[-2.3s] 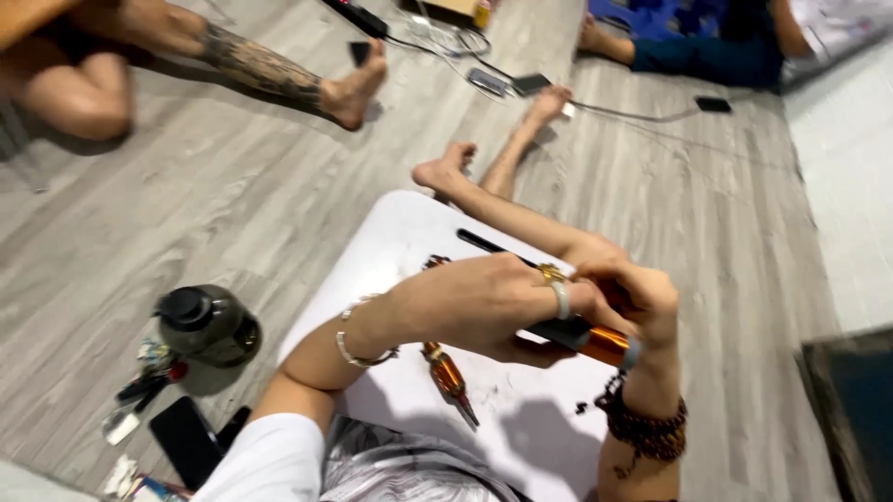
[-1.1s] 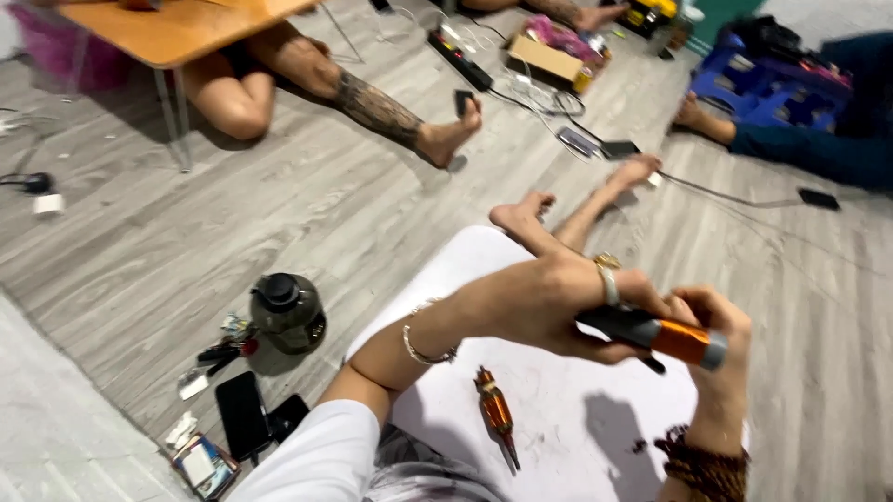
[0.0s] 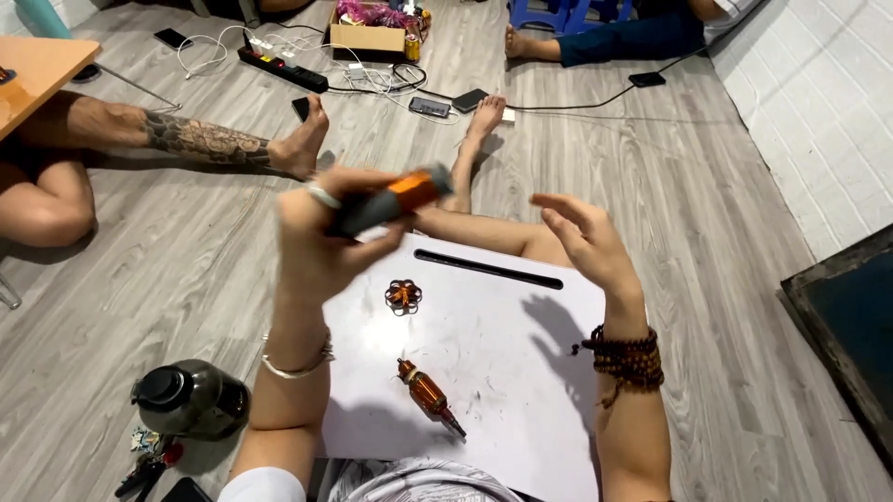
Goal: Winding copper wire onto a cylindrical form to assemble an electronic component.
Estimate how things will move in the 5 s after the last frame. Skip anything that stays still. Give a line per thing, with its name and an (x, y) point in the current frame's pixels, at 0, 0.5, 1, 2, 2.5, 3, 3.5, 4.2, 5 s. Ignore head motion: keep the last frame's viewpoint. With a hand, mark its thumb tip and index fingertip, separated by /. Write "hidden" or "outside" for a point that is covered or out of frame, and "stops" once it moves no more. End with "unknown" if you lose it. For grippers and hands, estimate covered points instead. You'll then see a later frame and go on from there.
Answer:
grey plastic tube wound with copper wire: (388, 202) (469, 233) (499, 256) (519, 256) (525, 257) (492, 231) (480, 215) (507, 278) (516, 299)
left hand: (411, 214)/(397, 173) (479, 251)/(475, 216) (499, 267)/(508, 233) (509, 259)/(519, 243) (527, 260)/(538, 238) (513, 258)/(493, 223) (490, 238)/(480, 203) (509, 302)/(505, 267) (530, 336)/(535, 281)
right hand: (547, 214)/(533, 199) (510, 280)/(505, 268) (514, 265)/(531, 215) (521, 255)/(542, 227) (565, 262)/(567, 205) (507, 256)/(508, 248) (499, 258)/(494, 255) (537, 266)/(531, 273) (511, 291)/(513, 270)

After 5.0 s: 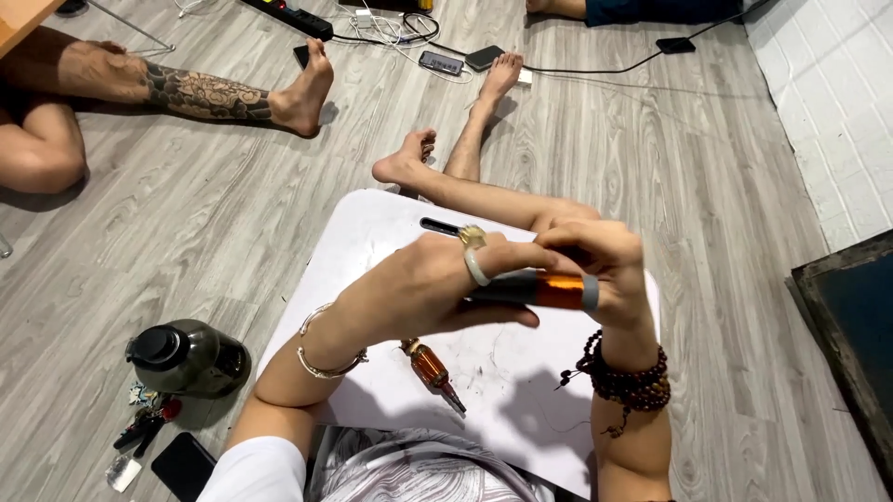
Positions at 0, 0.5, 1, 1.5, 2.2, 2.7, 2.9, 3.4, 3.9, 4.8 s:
grey plastic tube wound with copper wire: (530, 287) (463, 236) (435, 212) (499, 235) (522, 253) (524, 254) (524, 254) (520, 247) (495, 209) (508, 262)
left hand: (543, 327)/(553, 269) (483, 277)/(464, 221) (462, 241)/(441, 189) (515, 262)/(514, 208) (525, 270)/(540, 226) (527, 257)/(543, 223) (524, 257)/(543, 226) (524, 239)/(540, 222) (518, 242)/(506, 193) (518, 292)/(501, 253)
right hand: (522, 276)/(525, 253) (510, 240)/(506, 223) (501, 256)/(496, 255) (532, 279)/(520, 240) (534, 270)/(548, 217) (532, 267)/(554, 220) (532, 262)/(551, 226) (546, 248)/(565, 212) (503, 248)/(495, 235) (524, 257)/(528, 260)

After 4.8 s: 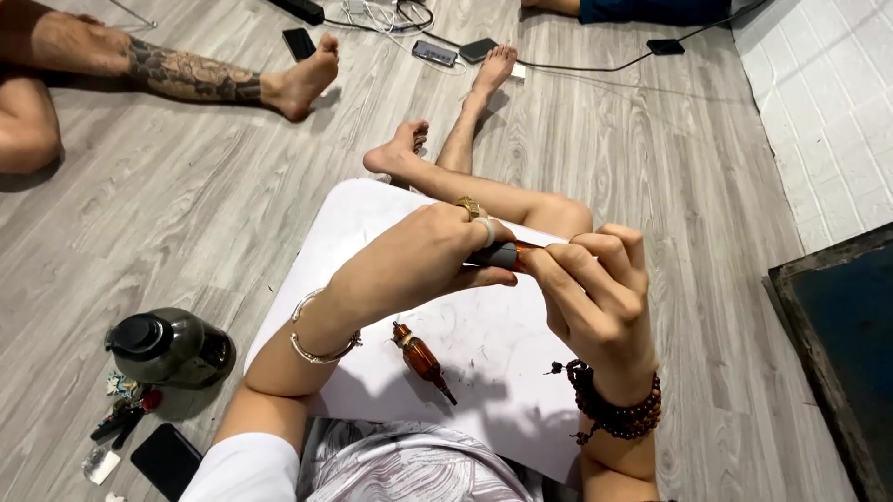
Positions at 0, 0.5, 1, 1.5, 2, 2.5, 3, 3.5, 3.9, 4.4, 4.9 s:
grey plastic tube wound with copper wire: (505, 255) (505, 290) (503, 288) (496, 278) (505, 279) (515, 284) (495, 261) (471, 225) (497, 231) (480, 184) (521, 294)
left hand: (513, 286)/(497, 245) (500, 326)/(507, 272) (512, 319)/(518, 272) (502, 303)/(505, 264) (510, 305)/(510, 262) (518, 303)/(524, 262) (504, 287)/(501, 237) (482, 247)/(476, 200) (506, 260)/(511, 211) (489, 191)/(485, 180) (523, 297)/(515, 285)
right hand: (523, 250)/(526, 253) (524, 261)/(522, 263) (515, 267)/(506, 265) (480, 260)/(478, 242) (513, 276)/(508, 253) (512, 235)/(512, 242) (491, 221)/(496, 226) (491, 236)/(501, 234) (502, 263)/(502, 233) (513, 267)/(510, 258) (542, 232)/(542, 230)

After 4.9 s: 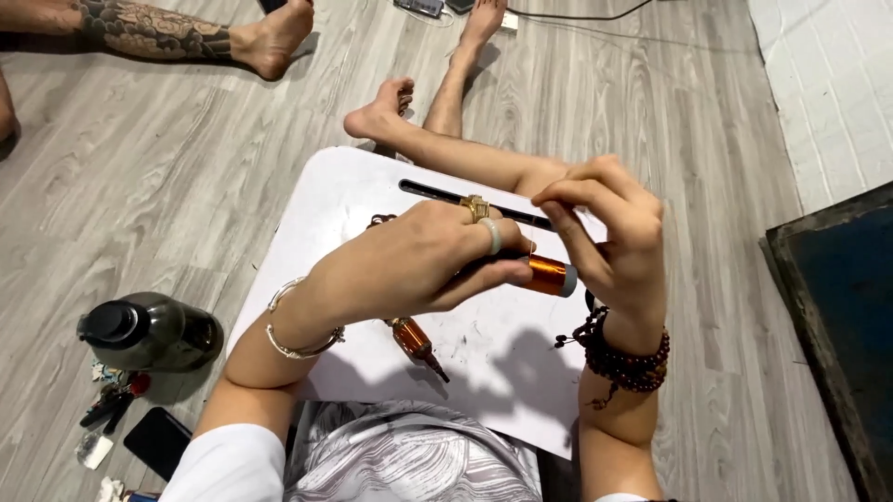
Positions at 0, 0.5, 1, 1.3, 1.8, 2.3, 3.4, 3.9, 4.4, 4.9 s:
grey plastic tube wound with copper wire: (518, 271) (501, 207) (498, 191) (505, 174) (472, 142) (466, 154) (405, 126) (403, 162) (383, 151) (364, 140)
left hand: (519, 273)/(512, 261) (519, 246)/(520, 185) (511, 223)/(520, 177) (510, 182)/(529, 163) (468, 141)/(489, 132) (487, 176)/(489, 130) (409, 165)/(407, 114) (413, 184)/(407, 134) unknown
right hand: (539, 202)/(539, 200) (520, 235)/(515, 207) (545, 209)/(552, 195) (545, 189)/(544, 179) (532, 201)/(541, 183) (661, 216)/(653, 140) (539, 294)/(547, 293) (574, 244)/(557, 130) (614, 135)/(588, 90) (541, 149)/(533, 131)

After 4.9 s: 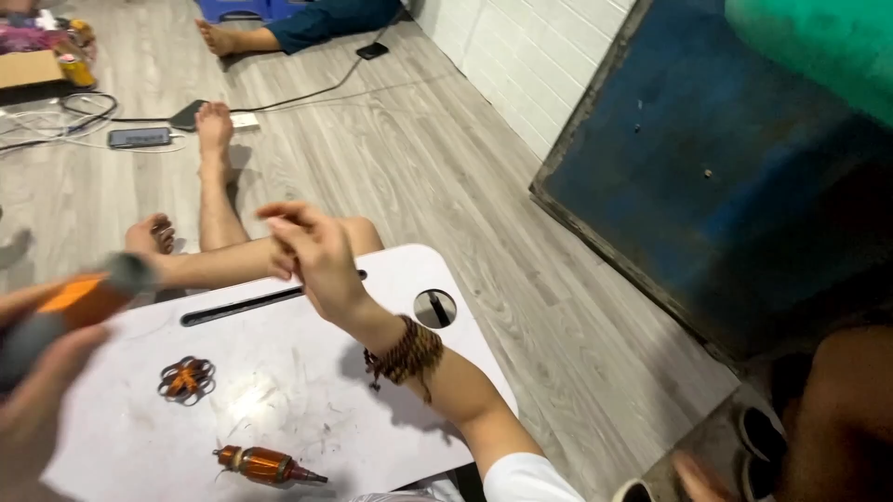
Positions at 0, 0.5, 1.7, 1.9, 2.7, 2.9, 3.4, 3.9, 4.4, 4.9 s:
grey plastic tube wound with copper wire: (63, 314) (148, 287) (240, 330) (258, 339) (223, 342) (200, 336) (212, 338) (184, 353) (182, 372) (151, 351)
left hand: (98, 333)/(64, 286) (193, 301)/(151, 273) (262, 348)/(233, 310) (280, 355)/(242, 330) (248, 371)/(229, 322) (234, 353)/(209, 311) (247, 344)/(224, 309) (219, 361)/(193, 322) (207, 385)/(181, 349) (192, 371)/(152, 326)
right hand: (276, 226)/(260, 215) (240, 309)/(227, 319) (300, 258)/(292, 263) (304, 259)/(295, 256) (276, 276)/(268, 276) (285, 288)/(288, 279) (273, 273)/(277, 276) (273, 254)/(273, 255) (282, 233)/(282, 237) (271, 236)/(270, 235)

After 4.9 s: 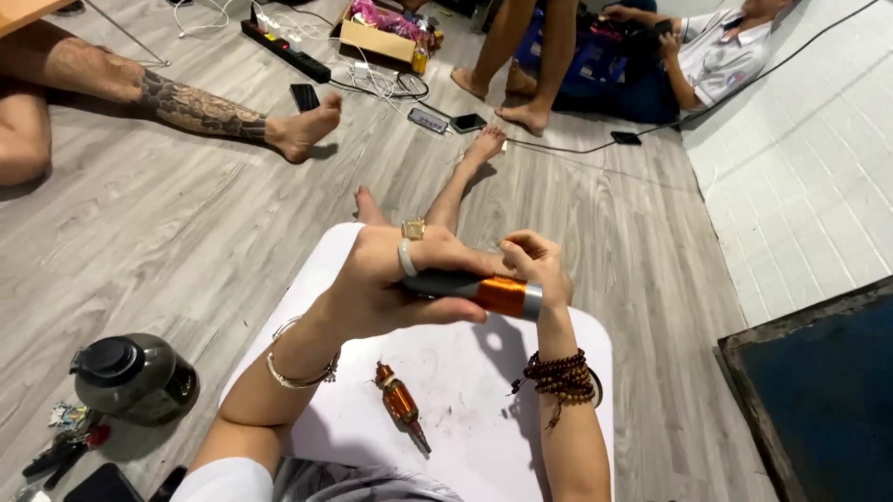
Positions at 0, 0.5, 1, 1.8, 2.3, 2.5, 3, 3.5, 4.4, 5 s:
grey plastic tube wound with copper wire: (473, 289) (501, 287) (514, 297) (524, 296) (518, 307) (511, 290) (507, 271) (508, 269) (511, 316) (485, 228)
left hand: (483, 320)/(488, 273) (505, 309)/(519, 266) (514, 313)/(529, 276) (522, 302)/(540, 286) (518, 323)/(532, 290) (530, 308)/(529, 276) (517, 289)/(514, 271) (520, 283)/(521, 260) (519, 338)/(536, 300) (492, 245)/(481, 217)
right hand: (503, 244)/(502, 242) (522, 317)/(534, 257) (515, 315)/(536, 267) (529, 308)/(542, 273) (580, 320)/(533, 258) (572, 318)/(528, 260) (510, 283)/(567, 258) (522, 283)/(569, 257) (488, 296)/(496, 266) (492, 285)/(485, 292)

